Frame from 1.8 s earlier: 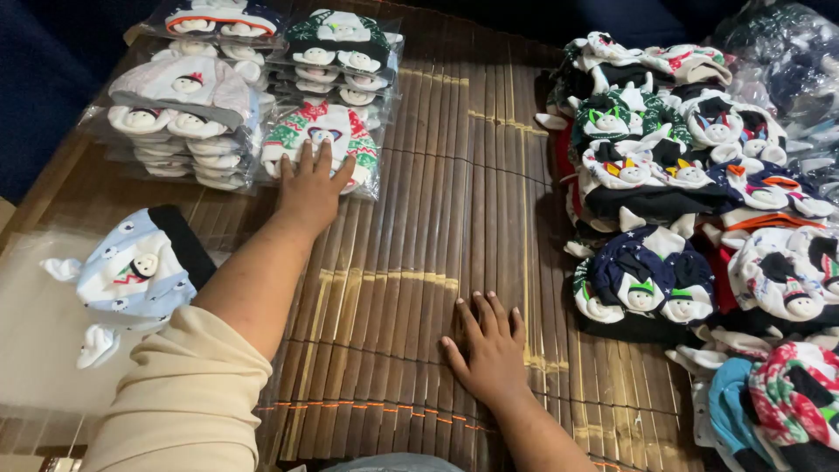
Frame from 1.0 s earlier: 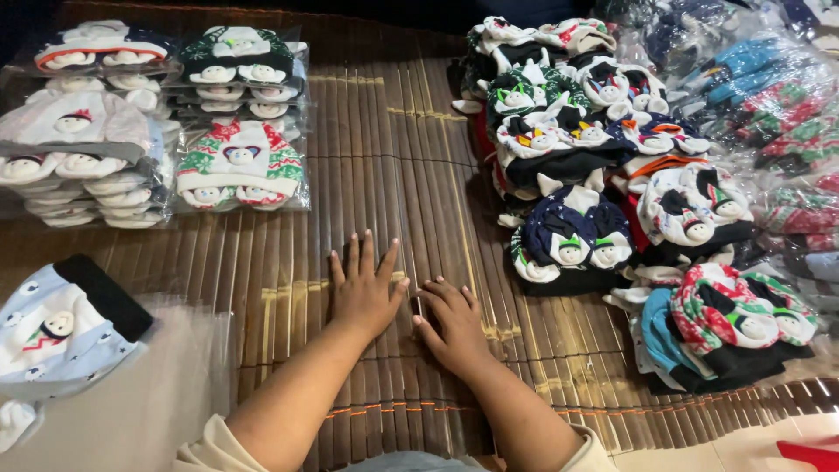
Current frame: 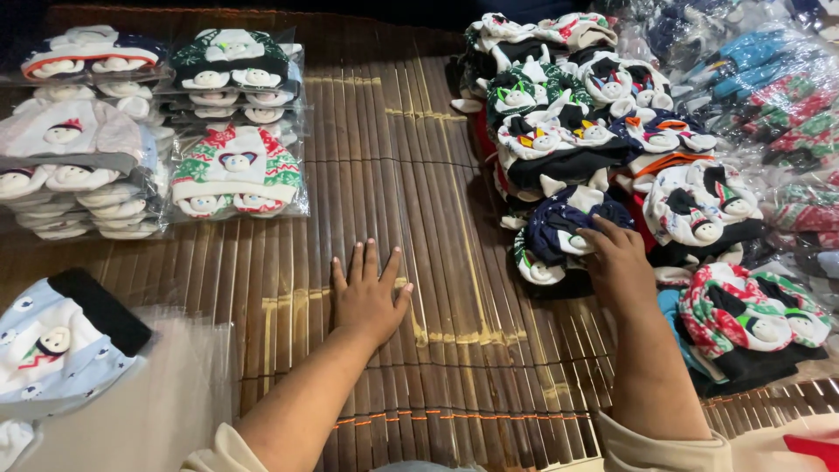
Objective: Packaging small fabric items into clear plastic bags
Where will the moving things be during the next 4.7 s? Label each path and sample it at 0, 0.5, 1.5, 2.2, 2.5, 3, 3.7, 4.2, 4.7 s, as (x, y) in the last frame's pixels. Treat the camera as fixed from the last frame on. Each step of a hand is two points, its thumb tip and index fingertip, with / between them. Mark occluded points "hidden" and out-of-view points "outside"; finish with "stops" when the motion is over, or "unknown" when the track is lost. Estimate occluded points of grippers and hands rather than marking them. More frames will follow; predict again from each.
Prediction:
navy star-print baby hat with white ears: (574, 216) (567, 220) (360, 281) (368, 283) (368, 283) (368, 283) (372, 280) (381, 229) (363, 269)
navy baby bootie with white face: (568, 236) (558, 199) (342, 266) (348, 293) (277, 276) (263, 295) stops
navy baby bootie with white face: (612, 223) (590, 205) (407, 257) (403, 276) (438, 260) (453, 268) (450, 275) stops
left hand: (409, 289)/(396, 251) (408, 289)/(396, 252) (310, 270)/(311, 245) (359, 310)/(363, 287) (284, 288)/(278, 265) (311, 328)/(312, 295) (335, 284)/(326, 273) (324, 206)/(317, 191) (331, 282)/(338, 278)
right hand: (588, 257)/(580, 230) (602, 221)/(598, 196) (387, 268)/(369, 238) (417, 311)/(402, 282) (476, 272)/(473, 252) (453, 310)/(449, 273) (436, 286)/(425, 261) (463, 223)/(442, 202) (419, 297)/(400, 273)

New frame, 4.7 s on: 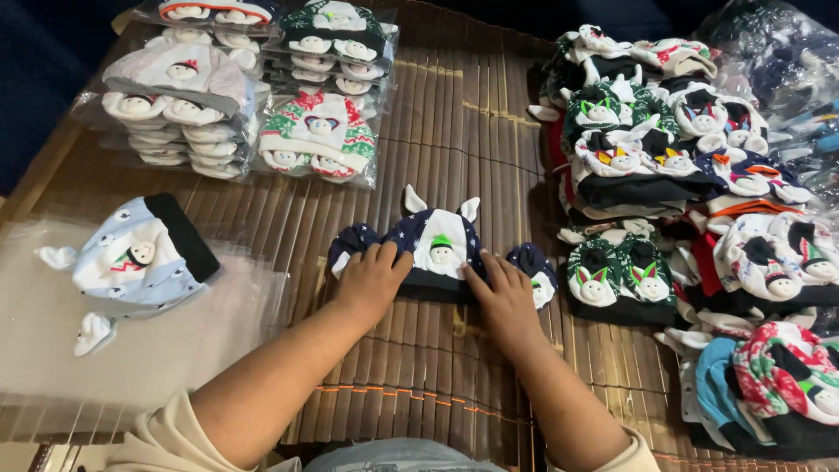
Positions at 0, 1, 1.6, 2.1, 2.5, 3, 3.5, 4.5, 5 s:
navy star-print baby hat with white ears: (439, 252) (445, 271) (446, 266) (446, 266) (446, 266) (446, 266) (447, 267) (458, 259) (458, 262)
navy baby bootie with white face: (532, 273) (532, 273) (532, 273) (527, 267) (532, 276) (539, 290) (527, 279) (477, 301) (472, 313)
left hand: (395, 260)/(403, 257) (414, 313)/(412, 294) (435, 283)/(437, 244) (446, 289)/(454, 249) (438, 320)/(454, 287) (444, 305)/(452, 284) (437, 298)/(447, 285) (448, 286)/(459, 266) (451, 297)/(470, 271)
right hand: (475, 292)/(463, 264) (476, 322)/(473, 297) (443, 280)/(445, 250) (508, 294)/(507, 259) (536, 319)/(529, 284) (540, 318)/(559, 293) (530, 302)/(540, 276) (461, 327)/(463, 296) (473, 336)/(469, 309)

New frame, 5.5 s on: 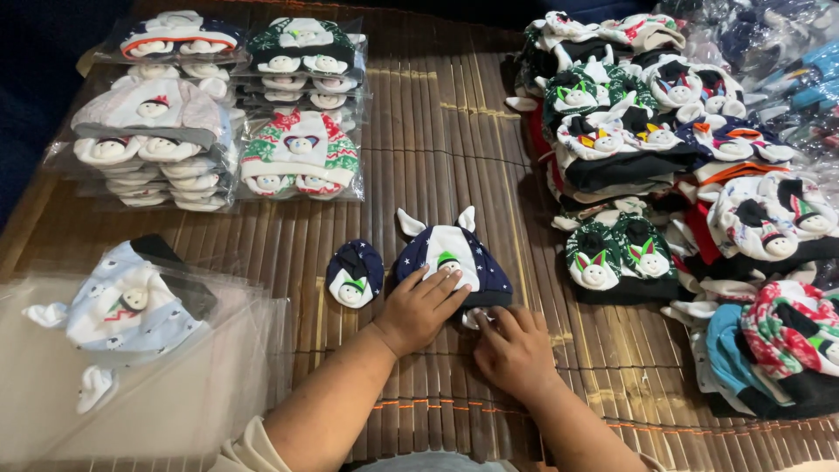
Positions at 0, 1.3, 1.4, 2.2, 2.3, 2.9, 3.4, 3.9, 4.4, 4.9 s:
navy baby bootie with white face: (354, 274) (353, 267) (353, 268) (476, 241) (477, 255) (471, 264) (468, 269) (421, 296) (422, 300) (419, 306)
left hand: (454, 307)/(469, 282) (454, 289)/(449, 289) (453, 288)/(448, 290) (440, 296)/(441, 285) (439, 293)/(445, 282) (433, 298)/(445, 281) (424, 298)/(415, 296) (400, 285)/(400, 281) (409, 287)/(408, 279) (405, 303)/(411, 288)
right hand: (483, 339)/(478, 310) (339, 293)/(334, 271) (344, 284)/(334, 270) (493, 260)/(489, 235) (487, 277)/(481, 252) (473, 295)/(464, 271) (475, 299)/(471, 272) (416, 344)/(406, 314) (422, 325)/(415, 299) (417, 333)/(409, 312)

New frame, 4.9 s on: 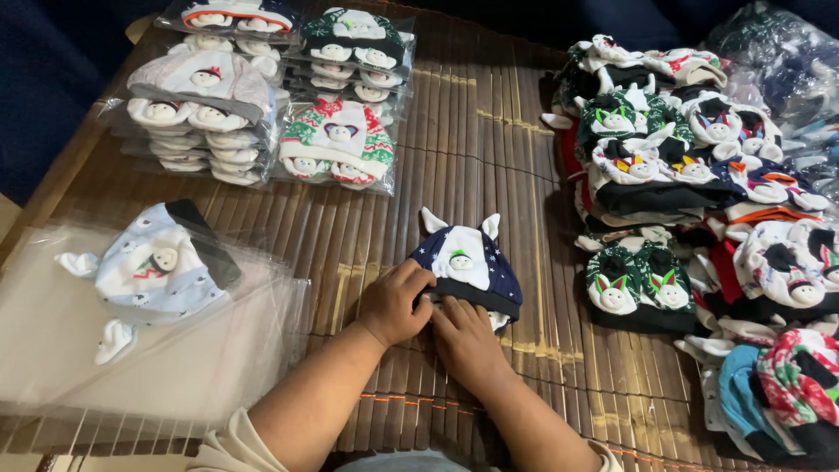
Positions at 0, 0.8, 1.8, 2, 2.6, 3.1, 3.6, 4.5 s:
left hand: (426, 297)/(434, 284) (427, 308)/(434, 298) (424, 296)/(436, 282) (428, 306)/(436, 293) (447, 298)/(448, 250) (446, 291)/(444, 246) (194, 296)/(147, 264) (150, 360)/(150, 355)
right hand: (433, 329)/(428, 307) (491, 323)/(485, 303) (503, 324)/(493, 303) (507, 322)/(495, 308) (460, 282)/(461, 246) (457, 286)/(459, 249) (456, 289)/(456, 252) (291, 382)/(274, 311)

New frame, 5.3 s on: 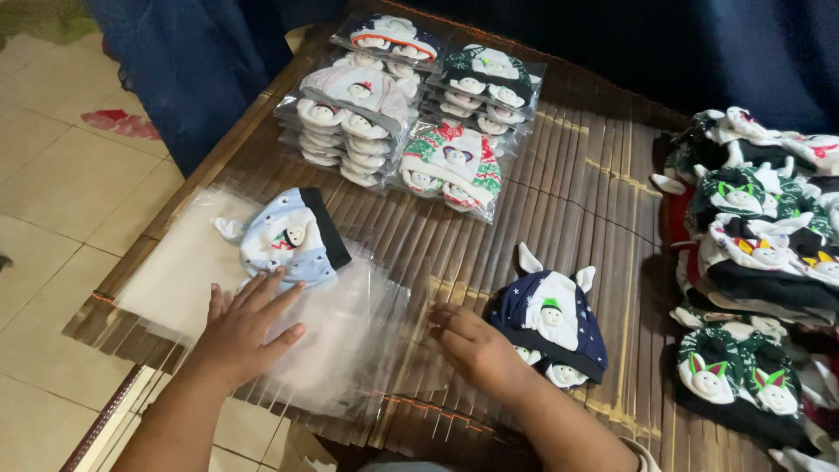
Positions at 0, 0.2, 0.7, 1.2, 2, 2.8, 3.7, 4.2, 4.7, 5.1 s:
navy star-print baby hat with white ears: (551, 321) (551, 321) (551, 321) (544, 321) (602, 343) (592, 317) (599, 331) (651, 376) (621, 424) (622, 423)
navy baby bootie with white face: (527, 354) (527, 354) (527, 354) (502, 357) (582, 389) hidden hidden hidden hidden hidden
navy baby bootie with white face: (566, 374) (563, 375) (557, 379) (551, 382) (638, 395) hidden hidden hidden hidden hidden
clear plastic bag: (374, 334) (425, 337) (452, 327) (452, 328) (460, 331) (464, 317) (454, 318) (479, 303) (480, 295) (481, 295)
left hand: (301, 327)/(298, 287) (301, 327)/(297, 284) (389, 331)/(384, 292) (455, 328)/(440, 293) (491, 336)/(510, 310) (566, 356)/(567, 357) (503, 386)/(495, 354) (512, 347)/(513, 344) (506, 352)/(511, 343) (501, 348)/(511, 331)
right hand: (432, 348)/(430, 331) (484, 334)/(477, 319) (535, 341)/(521, 313) (564, 345)/(599, 353) (625, 352)/(657, 343) (596, 352)/(603, 317) (599, 382)/(609, 351) (678, 435)/(698, 396) outside/(665, 429) outside/(662, 426)

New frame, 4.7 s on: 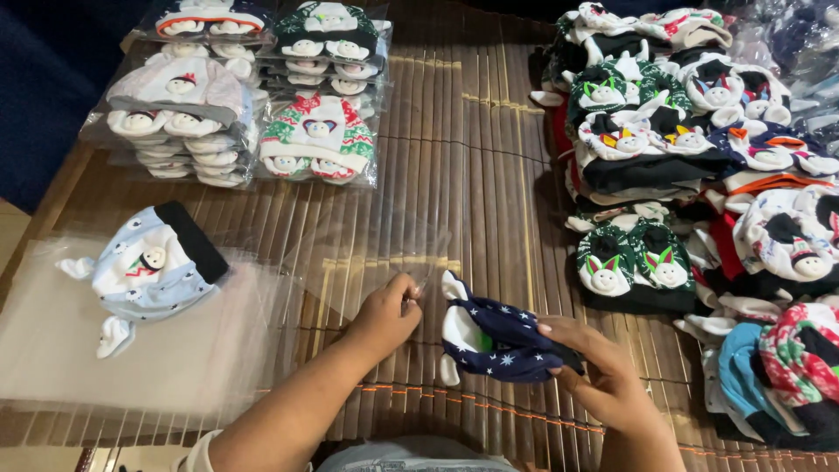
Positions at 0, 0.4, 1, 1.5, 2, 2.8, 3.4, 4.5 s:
navy star-print baby hat with white ears: (505, 341) (507, 339) (500, 324) (506, 306) (466, 303) (461, 317) (459, 322) (514, 336)
clear plastic bag: (371, 260) (373, 260) (367, 264) (364, 266) (360, 267) (367, 274) (378, 272) (447, 262)
left hand: (411, 307)/(412, 296) (407, 304)/(411, 285) (423, 324)/(424, 291) (407, 317)/(416, 300) (400, 318)/(408, 286) (401, 317)/(404, 299) (409, 315)/(411, 302) (487, 329)/(510, 283)
right hand: (551, 372)/(540, 332) (554, 373)/(539, 331) (539, 347)/(531, 309) (539, 317)/(541, 282) (489, 336)/(501, 301) (485, 364)/(492, 327) (474, 368)/(487, 330) (536, 389)/(536, 350)

